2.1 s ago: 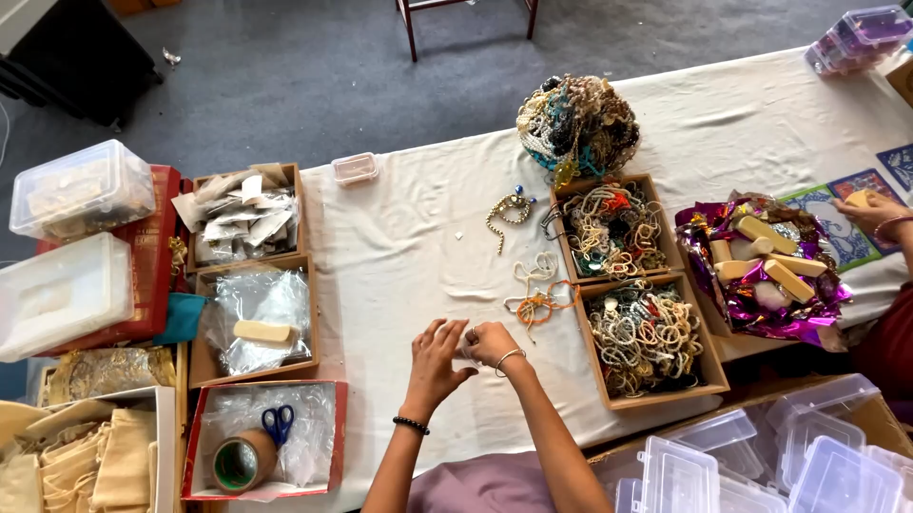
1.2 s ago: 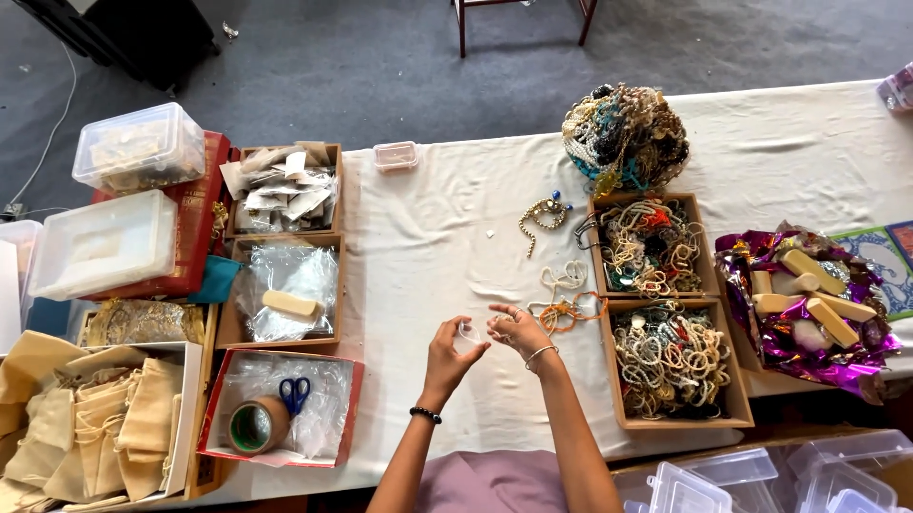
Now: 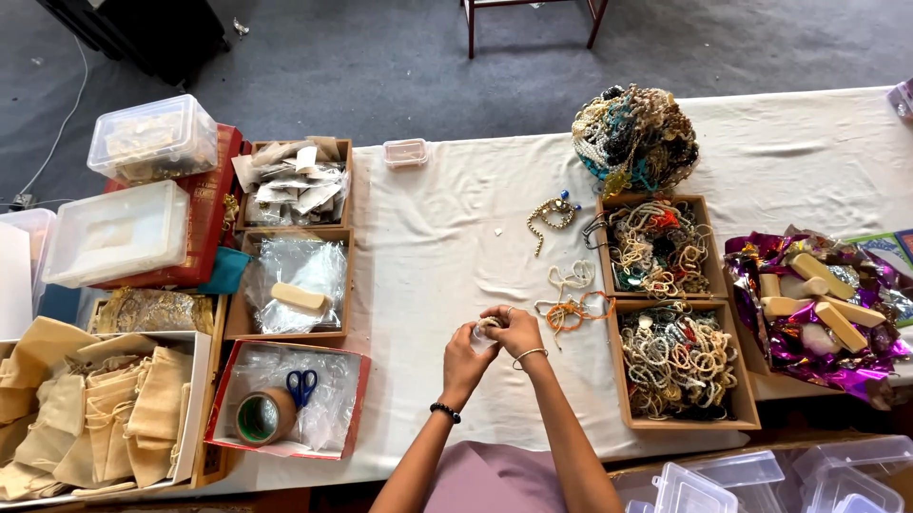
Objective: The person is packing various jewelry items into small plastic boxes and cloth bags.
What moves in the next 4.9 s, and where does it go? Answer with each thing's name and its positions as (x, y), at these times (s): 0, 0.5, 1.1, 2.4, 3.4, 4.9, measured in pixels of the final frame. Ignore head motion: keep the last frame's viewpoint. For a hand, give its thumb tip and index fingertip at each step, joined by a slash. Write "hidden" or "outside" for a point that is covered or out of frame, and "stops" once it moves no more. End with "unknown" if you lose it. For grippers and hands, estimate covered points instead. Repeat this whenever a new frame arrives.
left hand: (498, 343)/(477, 325) (500, 346)/(481, 326) (501, 351)/(489, 326) (488, 329)/(481, 320) (495, 334)/(490, 323) (496, 338)/(496, 323)
right hand: (482, 329)/(483, 316) (486, 331)/(485, 319) (490, 335)/(486, 326) (492, 329)/(490, 321) (492, 329)/(501, 316) (501, 314)/(497, 311)

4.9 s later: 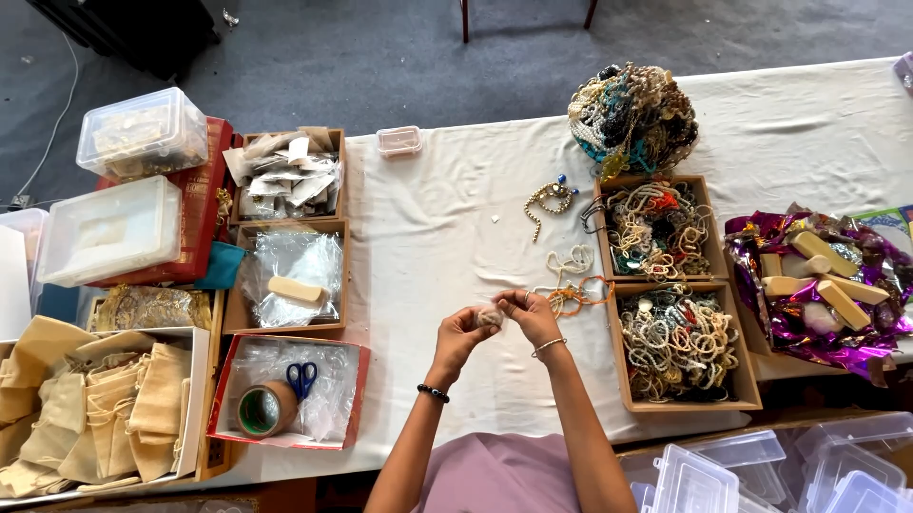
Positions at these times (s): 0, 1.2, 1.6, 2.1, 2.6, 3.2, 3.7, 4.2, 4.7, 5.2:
small clear plastic bag: (489, 316) (491, 304) (486, 301) (480, 305) (477, 312) (461, 305) (468, 310) (474, 324) (504, 318) (500, 306)
left hand: (494, 327)/(493, 312) (488, 319)/(488, 296) (486, 301)/(491, 296) (464, 289)/(480, 298) (460, 294)/(476, 304) (441, 290)/(459, 295) (453, 298)/(468, 303) (481, 334)/(478, 318) (502, 384)/(498, 362) unknown
right hand: (499, 303)/(494, 300) (504, 312)/(503, 296) (494, 307)/(497, 298) (494, 290)/(487, 297) (486, 294)/(483, 304) (478, 304)/(479, 303) (469, 318)/(474, 307) (479, 316)/(474, 313) (519, 297)/(498, 296) (538, 289)/(501, 291)

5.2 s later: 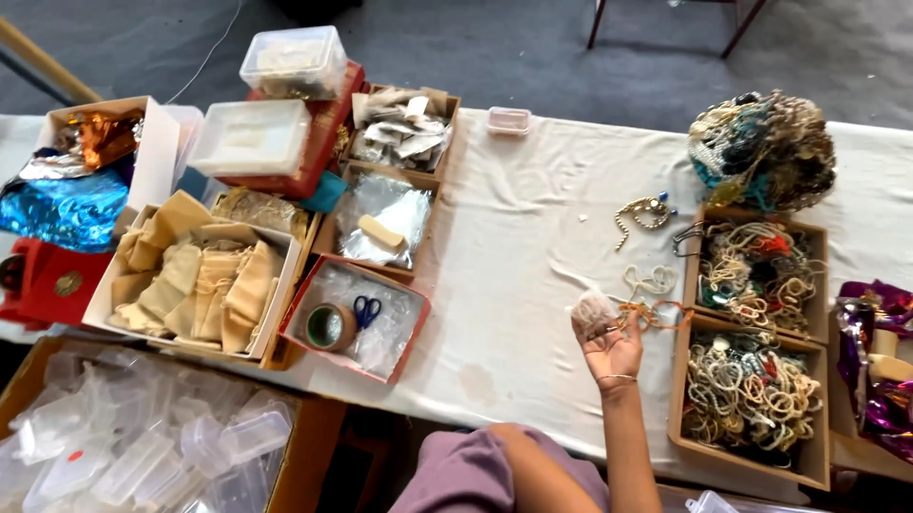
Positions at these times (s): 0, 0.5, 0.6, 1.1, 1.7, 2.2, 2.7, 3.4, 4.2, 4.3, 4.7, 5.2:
small clear plastic bag: (592, 313) (611, 330) (612, 323) (592, 322) (605, 323) (599, 321) (580, 325) (581, 326) (600, 321) (594, 319) (596, 326) hidden
beige drawstring cloth pouch: hidden hidden hidden (250, 276) (368, 225) (530, 306) (530, 306) (530, 306) (535, 310) (546, 309) (568, 313) (590, 325)
right hand: (639, 310)/(597, 299) (626, 318)/(619, 312) (626, 317)/(636, 305) (590, 326)/(600, 305) (592, 338)/(617, 309) (602, 327)/(608, 303) (600, 330)/(592, 318) (590, 337)/(591, 315) (608, 326)/(611, 319) (603, 325)/(607, 318) (597, 328)/(606, 325) (625, 332)/(621, 317)

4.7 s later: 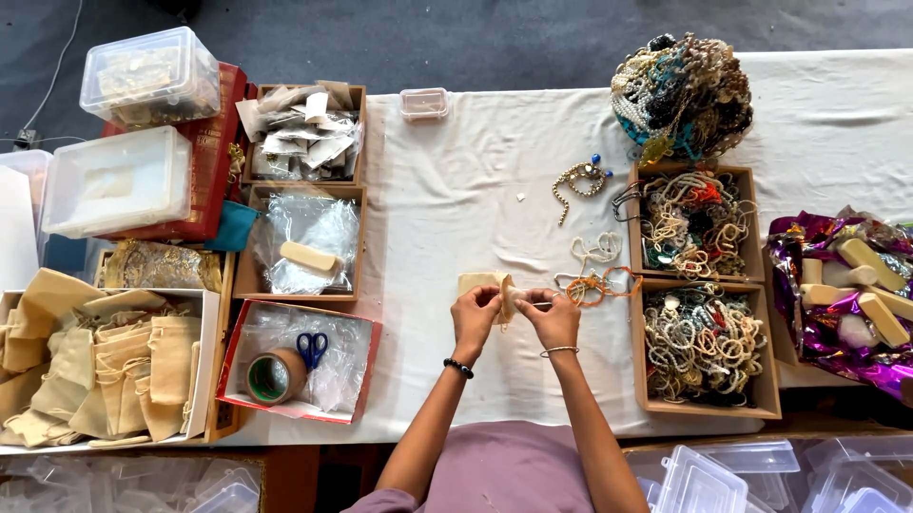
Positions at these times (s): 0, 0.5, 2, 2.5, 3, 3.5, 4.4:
beige drawstring cloth pouch: (484, 295) (505, 303) (507, 329) (509, 287) (507, 293) (510, 289) (516, 296)
left hand: (501, 294)/(497, 289) (506, 296)/(507, 292) (506, 308)/(513, 306) (475, 300)/(489, 289) (467, 317)/(463, 296) (484, 312)/(482, 309) (469, 320)/(469, 318)
right hand: (517, 300)/(526, 294) (543, 297)/(537, 283) (528, 330)/(508, 314) (541, 331)/(510, 307) (543, 330)/(531, 314) (512, 328)/(519, 314) (551, 330)/(555, 326)

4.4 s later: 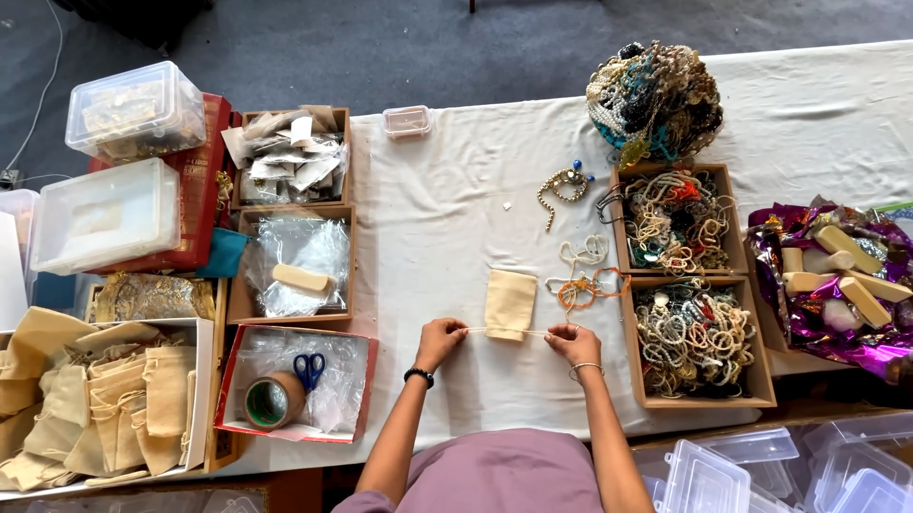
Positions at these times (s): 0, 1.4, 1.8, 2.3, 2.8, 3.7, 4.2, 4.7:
beige drawstring cloth pouch: (509, 304) (511, 301) (511, 300) (509, 293) (510, 287) (493, 321) (472, 337) (472, 337)
left hand: (465, 330)/(465, 328) (497, 342)/(500, 332) (494, 339)/(495, 339) (488, 309)/(491, 302) (492, 316)/(499, 306) (455, 303)/(483, 313) (456, 312)/(488, 316) (463, 317)/(484, 316)
right hand: (547, 336)/(550, 331) (511, 340)/(508, 325) (508, 332)/(507, 312) (516, 308)/(516, 307) (507, 315)/(504, 306) (495, 340)/(494, 337) (476, 331)/(470, 335) (475, 328)/(469, 332)

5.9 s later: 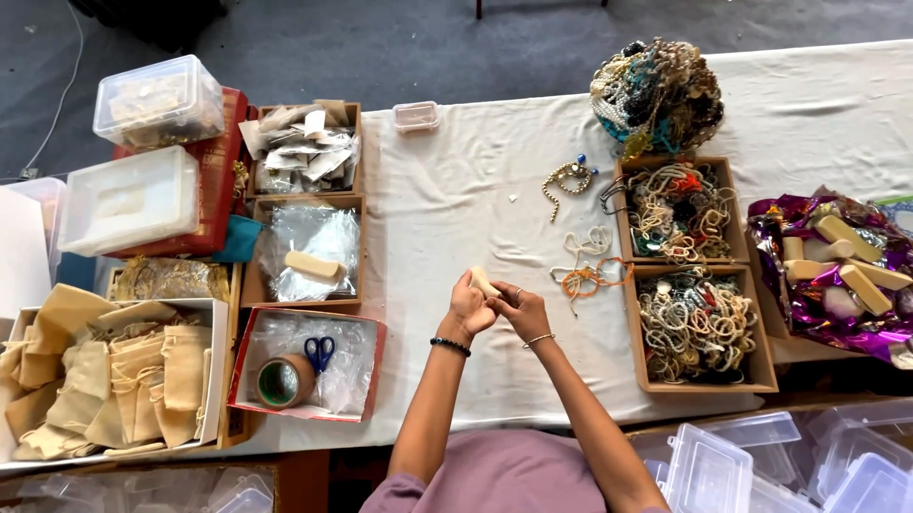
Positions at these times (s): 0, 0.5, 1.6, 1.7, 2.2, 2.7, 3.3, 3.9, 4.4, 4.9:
beige drawstring cloth pouch: (484, 285) (484, 290) (545, 293) (547, 291) (538, 286) (536, 283) (543, 270) (496, 271) (472, 273) (495, 272)
small clear hinged plastic box: hidden hidden hidden hidden hidden outside (424, 263) (485, 260) (478, 265) (495, 262)
left hand: (471, 270)/(505, 280) (475, 271)/(480, 269) (196, 340)/(170, 331) (179, 357)/(157, 348) outside outside (446, 299)/(445, 278) (465, 290)/(469, 282) (467, 287)/(443, 255) (479, 275)/(481, 261)
right hand: (491, 300)/(493, 281) (502, 291)/(494, 288) (553, 299)/(554, 292) (552, 296)/(555, 289) (544, 290)/(542, 285) (544, 289)/(542, 285) (554, 277)/(555, 272) (506, 274)/(510, 269) (482, 274)/(494, 269) (498, 279)/(513, 267)

